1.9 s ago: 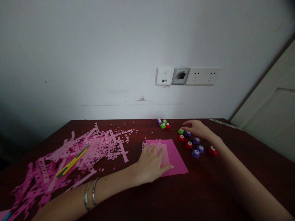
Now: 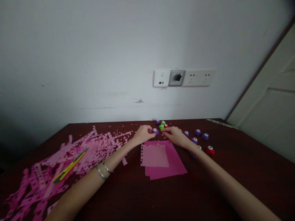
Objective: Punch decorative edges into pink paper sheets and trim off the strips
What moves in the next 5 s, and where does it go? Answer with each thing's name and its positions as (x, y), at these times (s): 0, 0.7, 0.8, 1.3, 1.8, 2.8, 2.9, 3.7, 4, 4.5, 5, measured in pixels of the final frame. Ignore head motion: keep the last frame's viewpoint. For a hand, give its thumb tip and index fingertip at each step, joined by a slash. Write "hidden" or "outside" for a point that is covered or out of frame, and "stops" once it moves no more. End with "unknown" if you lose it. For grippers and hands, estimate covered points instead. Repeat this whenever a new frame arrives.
purple craft punch: (155, 131) (157, 132) (158, 132) (158, 137) (158, 141) stops
left hand: (155, 134)/(153, 135) (156, 136)/(159, 135) (156, 136)/(159, 136) (157, 140)/(157, 137) (158, 144)/(157, 141) (146, 152)/(146, 151) (146, 150)/(146, 150) (145, 147)/(144, 146) (145, 145)/(143, 145) (144, 144)/(141, 143) (159, 133)/(152, 139)
right hand: (164, 133)/(160, 135) (158, 138)/(155, 135) (159, 137)/(157, 135) (159, 140)/(158, 139) (163, 144)/(158, 141) (166, 147)/(167, 149) (166, 146)/(167, 149) (164, 144)/(166, 148) (163, 143)/(164, 146) (163, 142)/(163, 144) (157, 138)/(167, 144)

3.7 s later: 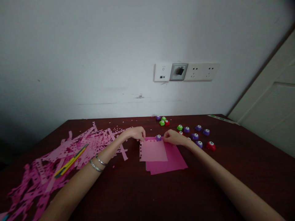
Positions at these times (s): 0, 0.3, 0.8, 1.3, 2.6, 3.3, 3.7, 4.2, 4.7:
light pink paper sheet with punched edges: (153, 150) (153, 149) (152, 149) (152, 149) (152, 149) (157, 151) (156, 150) (158, 152) (159, 152)
left hand: (145, 142)/(144, 142) (145, 141)/(143, 140) (144, 140)/(141, 139) (159, 129)/(152, 135) (164, 135)/(154, 141) (157, 148)/(154, 143) (167, 175)/(160, 151) (168, 178)/(162, 155) (168, 178)/(162, 155)
right hand: (165, 140)/(167, 143) (164, 138)/(165, 141) (164, 138)/(164, 140) (158, 134)/(168, 140) (158, 137)/(163, 142) (159, 136)/(164, 138) (161, 141)/(158, 137) (163, 139)/(162, 135) (160, 141)/(157, 137)

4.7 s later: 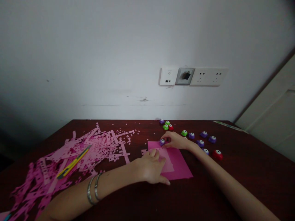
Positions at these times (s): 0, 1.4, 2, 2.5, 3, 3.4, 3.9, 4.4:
purple craft punch: (162, 142) (225, 139) stops
purple craft punch: (162, 122) (162, 122) (162, 121) (160, 121) (161, 130) (161, 136) (161, 139) (165, 142)
left hand: (173, 187)/(166, 161) (163, 139)/(162, 131) (162, 123)/(160, 124) (162, 122)/(159, 123) (163, 133)/(160, 133) (162, 139)/(160, 139) (160, 143)/(160, 143) (161, 146)/(159, 144)

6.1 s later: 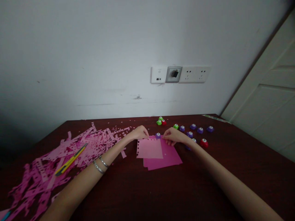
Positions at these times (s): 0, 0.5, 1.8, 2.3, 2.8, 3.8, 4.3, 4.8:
light pink paper sheet with punched edges: (150, 149) (151, 150) (154, 151) (162, 155) (166, 154) (167, 152) stops
left hand: (149, 138)/(149, 139) (149, 139)/(150, 140) (152, 141)/(152, 142) (155, 142)/(153, 145) (154, 140)/(154, 143) stops
right hand: (162, 138)/(165, 141) (164, 141)/(166, 144) (164, 143)/(169, 146) (166, 141)/(168, 144) (167, 140)/(165, 143) (167, 138)/(165, 141) stops

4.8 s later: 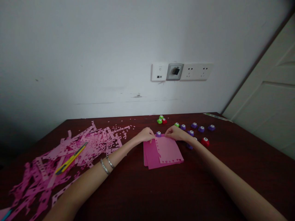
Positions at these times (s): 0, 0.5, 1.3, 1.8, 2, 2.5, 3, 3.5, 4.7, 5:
purple craft punch: (159, 134) (159, 134) (159, 134) (159, 134) (158, 134) (158, 135) (158, 134) (158, 134) (158, 132) (169, 124)
left hand: (154, 137)/(153, 141) (154, 135)/(153, 139) (153, 133)/(151, 137) (152, 127)/(151, 132) (155, 125)/(152, 132) (162, 132)/(155, 137) (163, 133)/(154, 136) (157, 130)/(153, 132) (161, 154)/(163, 149) (161, 153)/(162, 151)
right hand: (166, 135)/(165, 138) (166, 133)/(164, 136) (166, 130)/(165, 132) (157, 127)/(165, 133) (155, 131)/(165, 135) (156, 134)/(163, 137) (157, 134)/(164, 137) (159, 131)/(165, 135) (160, 135)/(158, 133) (169, 126)/(170, 124)

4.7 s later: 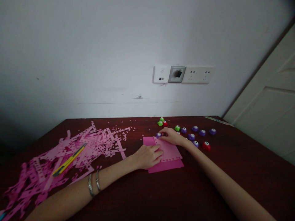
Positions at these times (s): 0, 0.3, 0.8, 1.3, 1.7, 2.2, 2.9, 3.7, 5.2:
light pink paper sheet with punched edges: (168, 149) (167, 149) (167, 150) (167, 150) (163, 152) stops
purple craft punch: (159, 135) (170, 127) (205, 134) (208, 140) stops
green craft punch: (160, 123) (160, 123) (160, 123) (160, 123) (160, 123) (160, 123) (160, 123) (160, 123) (157, 137)
left hand: (162, 158)/(163, 153) (161, 157)/(163, 154) (161, 156)/(163, 154) (160, 156)/(161, 155) (154, 158)/(156, 157) (148, 155)/(149, 146) (148, 137)/(146, 128) (161, 125)/(159, 124) (149, 140)/(151, 140)
right hand: (160, 137)/(159, 136) (170, 129)/(171, 126) (206, 137)/(208, 137) (209, 141)/(210, 140) (188, 134)/(188, 137) (174, 160)/(169, 150) (176, 158)/(171, 150) (176, 156)/(171, 152) (170, 143)/(168, 144)

